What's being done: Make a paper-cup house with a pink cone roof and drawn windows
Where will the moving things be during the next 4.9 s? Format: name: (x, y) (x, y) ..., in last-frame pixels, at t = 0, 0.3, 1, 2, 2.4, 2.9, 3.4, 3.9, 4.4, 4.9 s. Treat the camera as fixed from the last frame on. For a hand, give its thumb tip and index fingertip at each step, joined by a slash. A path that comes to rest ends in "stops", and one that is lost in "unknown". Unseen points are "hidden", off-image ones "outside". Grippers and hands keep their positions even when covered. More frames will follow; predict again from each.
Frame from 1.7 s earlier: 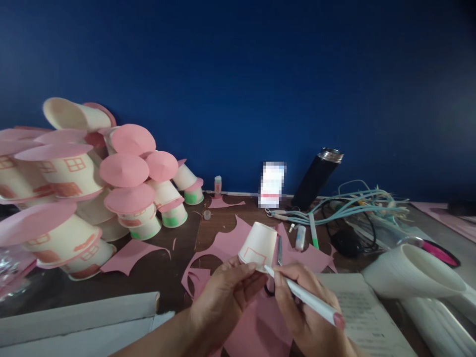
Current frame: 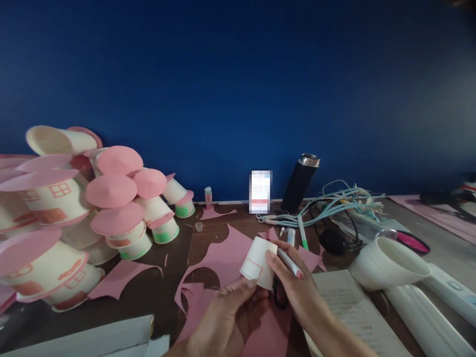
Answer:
white paper cup with drawn pink door: (260, 262) (250, 257) (247, 255) (247, 258) (248, 257) (247, 256) stops
white marker with pink end: (289, 263) (305, 254) (295, 287) (291, 286) (291, 287) (290, 288) (285, 291) (300, 292) (295, 288) (291, 287)
left hand: (255, 281)/(258, 280) (245, 277)/(248, 275) (247, 274)/(250, 273) (251, 275)/(259, 276) (251, 275)/(259, 275) (251, 274)/(257, 277) (249, 274)/(255, 277) (244, 272)/(247, 270) (248, 272)/(253, 272) (250, 274)/(255, 279)
right hand: (269, 251)/(270, 245) (296, 248)/(295, 226) (271, 274)/(268, 276) (268, 276)/(265, 276) (268, 277)/(265, 278) (266, 278)/(265, 281) (264, 282)/(264, 287) (273, 278)/(269, 273) (270, 276)/(267, 271) (268, 277)/(264, 273)

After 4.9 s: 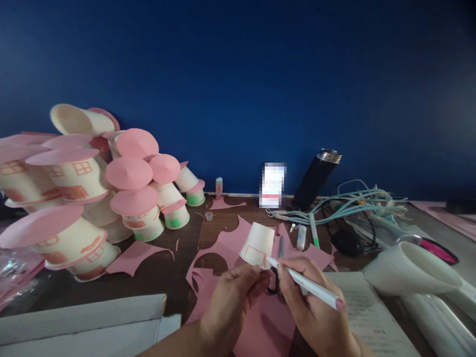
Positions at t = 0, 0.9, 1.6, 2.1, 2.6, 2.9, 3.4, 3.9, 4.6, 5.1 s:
white paper cup with drawn pink door: (258, 245) (258, 244) (258, 246) (258, 248) (258, 249) (258, 249) (259, 249) (259, 250) (260, 248) (272, 258)
white marker with pink end: (306, 283) (301, 286) (303, 286) (303, 285) (305, 283) (305, 284) (307, 285) (305, 287) (309, 294) (305, 261)
left hand: (263, 266)/(267, 271) (266, 266)/(271, 272) (266, 267)/(274, 274) (268, 270)/(276, 278) (269, 269)/(276, 284) (270, 271)/(274, 290) (268, 271)/(273, 291) (270, 273)/(275, 293) (268, 271)/(274, 292) (282, 284)/(288, 296)
right hand: (282, 271)/(278, 267) (276, 275)/(274, 275) (277, 274)/(273, 273) (278, 274)/(275, 277) (281, 272)/(277, 270) (279, 272)/(275, 269) (280, 273)/(275, 272) (278, 275)/(274, 274) (281, 282)/(275, 276) (286, 247)/(277, 240)

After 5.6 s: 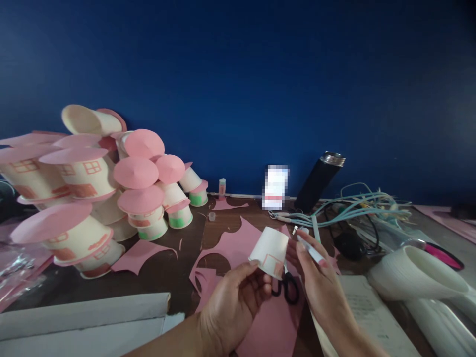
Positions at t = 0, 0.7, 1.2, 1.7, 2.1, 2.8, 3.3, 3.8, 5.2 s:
white marker with pink end: (311, 250) (318, 287) (313, 284) (312, 285) (314, 282) (315, 282) (313, 284) (311, 288) (314, 285)
left hand: (258, 264)/(261, 265) (255, 262)/(258, 262) (253, 261)/(258, 261) (254, 261)/(257, 262) (254, 261)/(260, 259) (260, 265)/(264, 267) (263, 266)/(270, 269) stops
right hand: (301, 244)/(298, 231) (291, 277)/(282, 266) (286, 275)/(277, 267) (288, 277)/(277, 271) (288, 273)/(279, 263) (289, 273)/(280, 266) (288, 276)/(279, 267) (286, 281)/(275, 273) (288, 276)/(278, 266)

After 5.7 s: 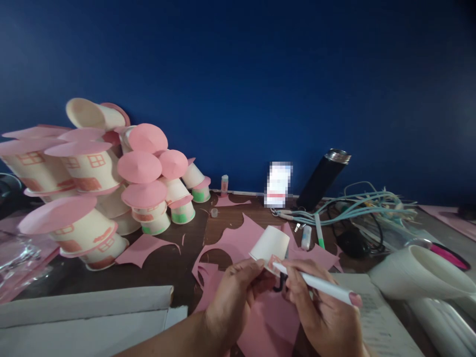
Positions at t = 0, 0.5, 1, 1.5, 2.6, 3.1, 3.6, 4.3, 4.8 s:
right hand: (291, 274)/(280, 265) (290, 271)/(278, 265) (293, 271)/(281, 263) (290, 270)/(280, 268) (293, 269)/(283, 260) (292, 271)/(283, 263) (298, 270)/(290, 264) (294, 266)/(285, 264) (293, 272)/(285, 266)

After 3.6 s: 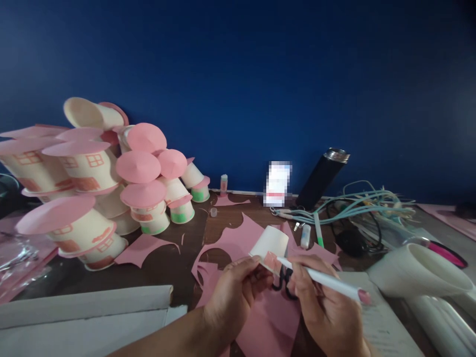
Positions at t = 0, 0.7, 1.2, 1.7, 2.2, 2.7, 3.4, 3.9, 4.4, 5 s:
white marker with pink end: (324, 279) (320, 276) (319, 280) (320, 279) (322, 279) (336, 283) (319, 281) (316, 280) (321, 284) (317, 280)
left hand: (262, 258)/(266, 261) (261, 258)/(267, 259) (264, 260)/(271, 263) (264, 259)/(271, 263) (266, 262)/(271, 267) (255, 254)/(262, 257) (256, 255)/(258, 258) (256, 255)/(259, 259) (253, 254)/(258, 256) (252, 255)/(254, 257)
right hand: (297, 269)/(289, 262) (293, 265)/(285, 263) (292, 270)/(284, 265) (293, 272)/(284, 272) (294, 268)/(285, 265) (305, 268)/(295, 264) (292, 272)/(282, 267) (292, 274)/(281, 267) (293, 274)/(285, 270) (291, 272)/(283, 274)

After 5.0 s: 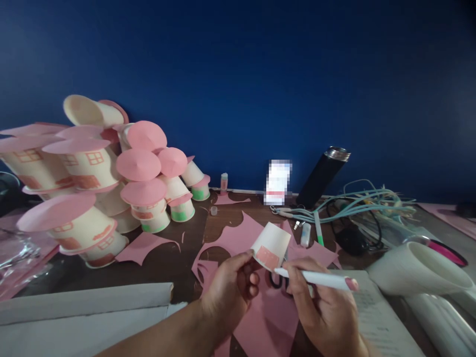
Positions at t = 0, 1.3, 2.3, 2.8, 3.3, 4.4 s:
left hand: (252, 253)/(254, 255) (253, 253)/(252, 255) (253, 253)/(254, 254) (257, 252)/(259, 260) (263, 255)/(265, 266) (263, 256)/(268, 269)
right hand: (290, 270)/(283, 271) (298, 266)/(289, 266) (293, 267)/(285, 271) (290, 271)/(279, 263) (287, 273)/(275, 259) (289, 276)/(279, 263)

